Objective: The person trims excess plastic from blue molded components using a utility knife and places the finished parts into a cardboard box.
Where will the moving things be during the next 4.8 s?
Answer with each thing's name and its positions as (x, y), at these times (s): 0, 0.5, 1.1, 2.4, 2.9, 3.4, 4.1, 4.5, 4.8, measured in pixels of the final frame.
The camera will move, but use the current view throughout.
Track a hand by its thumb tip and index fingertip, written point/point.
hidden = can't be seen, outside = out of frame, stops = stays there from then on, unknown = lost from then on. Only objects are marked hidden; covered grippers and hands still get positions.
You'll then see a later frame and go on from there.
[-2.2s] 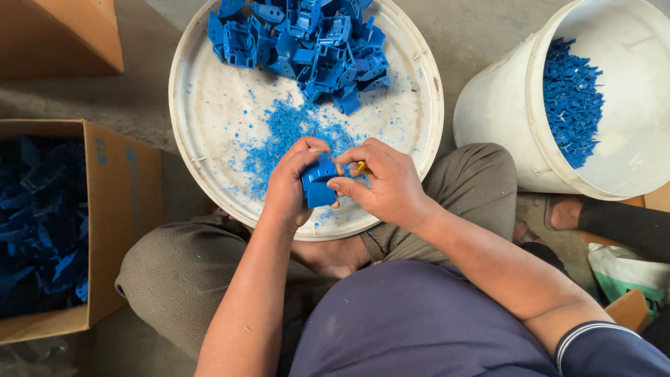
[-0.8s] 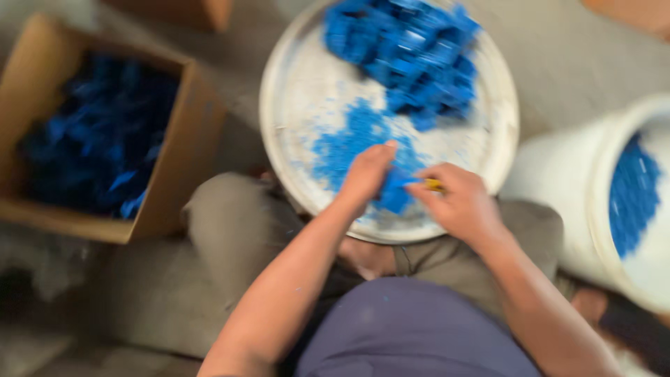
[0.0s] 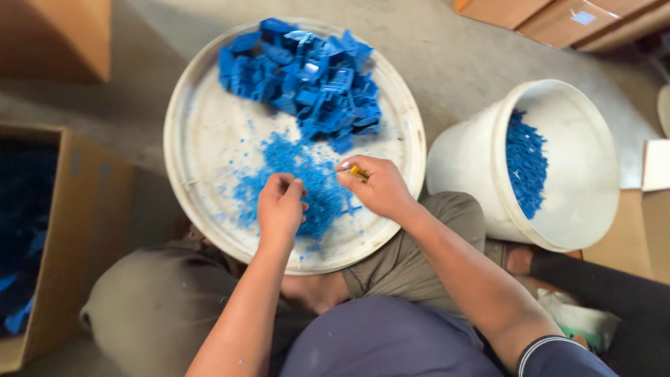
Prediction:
yellow utility knife: (357, 172) (396, 111) (398, 110) hidden (346, 172) (337, 178) (326, 186) (319, 192) (318, 195)
blue molded plastic part: (363, 117) (363, 117) (418, 106) (326, 184) (323, 185) (310, 177) (283, 194) (295, 199) (298, 200)
left hand: (300, 182)/(299, 184) (315, 183)/(311, 187) (321, 185)/(316, 188) (313, 176)/(313, 164) (328, 186)/(323, 175) (304, 175)/(299, 167) (279, 158)/(288, 162) (301, 170)/(294, 159) (303, 172)/(295, 159)
right hand: (342, 177)/(341, 169) (381, 111)/(384, 113) (382, 116)/(388, 116) (355, 184)/(345, 170) (328, 182)/(332, 171) (330, 181)/(334, 176) (326, 192)/(317, 186) (296, 235)/(314, 192) (295, 240)/(316, 196)

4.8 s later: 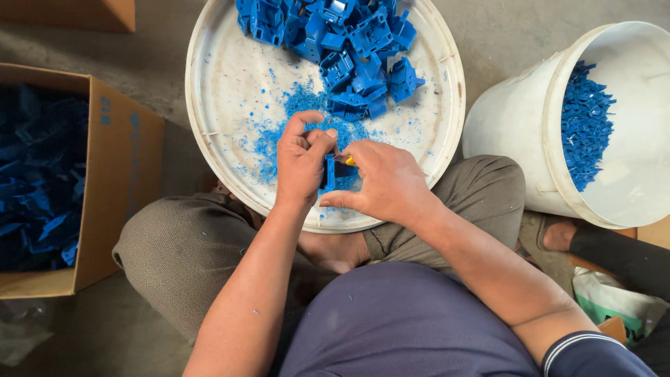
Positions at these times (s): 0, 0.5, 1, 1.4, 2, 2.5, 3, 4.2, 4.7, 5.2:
yellow utility knife: (349, 160) (348, 167) (345, 180) (347, 170) (348, 177) (348, 178) (348, 187) (371, 153) (368, 156) (367, 166)
blue molded plastic part: (329, 173) (331, 176) (332, 172) (332, 174) (331, 171) (332, 171) (330, 168) (348, 162) stops
left hand: (333, 134)/(325, 119) (336, 135)/(328, 123) (334, 134)/(328, 125) (335, 136)/(328, 126) (335, 134)/(327, 125) (334, 134)/(326, 125) (329, 133)/(319, 125) (337, 129)/(337, 155) (345, 128)/(341, 155) (345, 128)/(340, 152)
right hand: (323, 208)/(346, 162) (322, 209)/(349, 168) (319, 202)/(350, 184) (319, 203)/(352, 177) (318, 199)/(353, 183) (319, 199)/(354, 185) (320, 194)/(356, 190) (340, 192)/(373, 157) (334, 194)/(372, 163) (342, 183)/(371, 172)

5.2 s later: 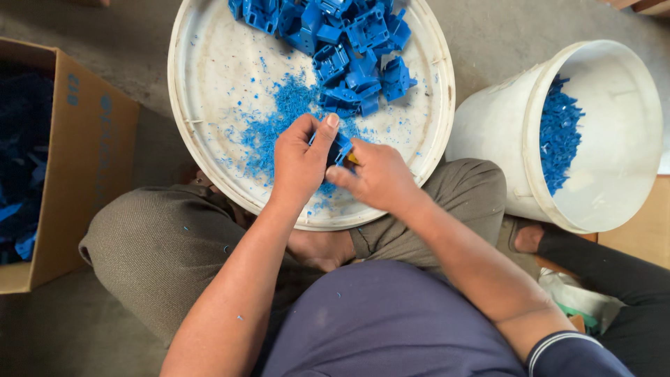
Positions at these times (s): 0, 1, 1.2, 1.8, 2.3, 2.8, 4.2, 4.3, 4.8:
yellow utility knife: (353, 158) (352, 152) (351, 158) (350, 153) hidden hidden (349, 150) (347, 151) (339, 159)
blue molded plastic part: (338, 150) (334, 142) (333, 138) (325, 157) (324, 161) (325, 160) stops
left hand: (333, 118)/(326, 143) (321, 143)/(320, 144) (322, 143)/(322, 143) (320, 118)/(318, 140) (317, 113)/(321, 140) (320, 116)/(322, 142) (328, 118)/(323, 138) stops
right hand: (328, 174)/(356, 165) (327, 165)/(358, 162) (328, 163)/(357, 168) (320, 191)/(346, 154) (340, 161)/(338, 158) (338, 163)/(338, 158) (319, 189)/(344, 150) (319, 190)/(345, 151) (317, 186)/(344, 164)

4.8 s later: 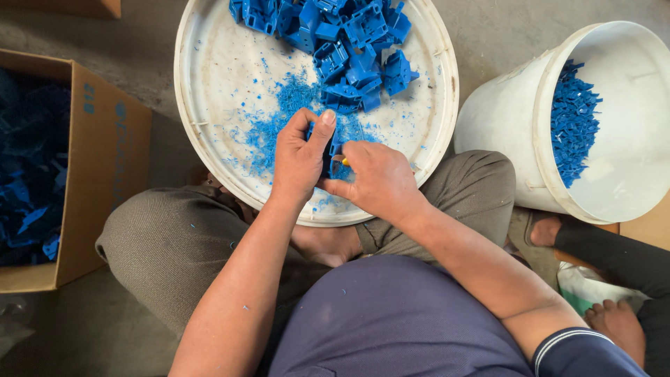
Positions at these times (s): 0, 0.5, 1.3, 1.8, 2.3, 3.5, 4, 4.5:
yellow utility knife: (343, 160) (344, 170) (346, 163) (347, 163) (348, 172) (346, 129) (370, 140) (368, 146)
left hand: (331, 117)/(324, 138) (323, 112)/(320, 137) (321, 112)/(320, 137) (322, 114)/(321, 138) (308, 110)/(311, 134) (312, 112)/(318, 130) (319, 116)/(320, 135) (324, 116)/(322, 133)
right hand: (322, 188)/(349, 165) (321, 187)/(349, 173) (322, 186)/(353, 168) (321, 186)/(350, 166) (321, 182)/(355, 177) (351, 129)/(360, 130) (346, 132)/(358, 133) (344, 137)/(358, 137)

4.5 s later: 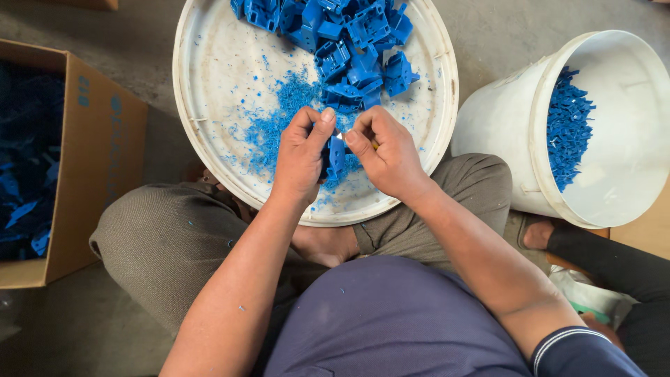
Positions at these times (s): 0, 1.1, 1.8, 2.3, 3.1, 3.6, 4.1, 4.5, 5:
yellow utility knife: (372, 143) (349, 156) (348, 157) (349, 156) (356, 158) (353, 154) (352, 172) (368, 147) (364, 145)
blue molded plastic part: (334, 159) (329, 147) (331, 148) (333, 148) (330, 148) (332, 146) (328, 142) (332, 141) (333, 157)
left hand: (328, 112)/(325, 130) (315, 104)/(314, 125) (320, 105)/(317, 129) (321, 104)/(318, 128) (321, 108)/(321, 126) (310, 106)/(319, 127) (308, 106)/(317, 121) (317, 110)/(308, 128) (326, 119)/(319, 124)
right hand: (348, 134)/(361, 135) (324, 178)/(345, 154) (326, 177)/(348, 155) (326, 177)/(349, 155) (327, 178)/(351, 163) (329, 176)/(359, 158) (327, 179)/(359, 178) (344, 151)/(352, 145) (334, 186)/(352, 147)

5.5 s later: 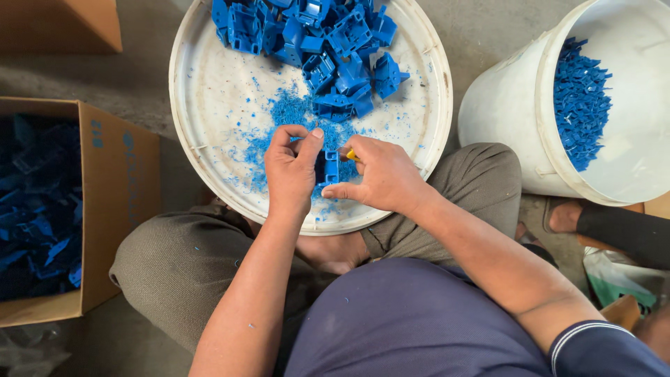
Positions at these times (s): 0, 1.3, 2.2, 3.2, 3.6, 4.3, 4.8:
left hand: (318, 132)/(310, 138) (314, 133)/(323, 145) (316, 135)/(324, 151) (317, 137)/(327, 153) (314, 137)/(326, 154) (297, 129)/(304, 160) (304, 131)/(310, 155)
right hand: (327, 202)/(347, 158) (335, 183)/(357, 153) (332, 185)/(357, 159) (329, 186)/(355, 162) (326, 185)/(353, 161) (324, 175)/(354, 154) (320, 178)/(350, 168)

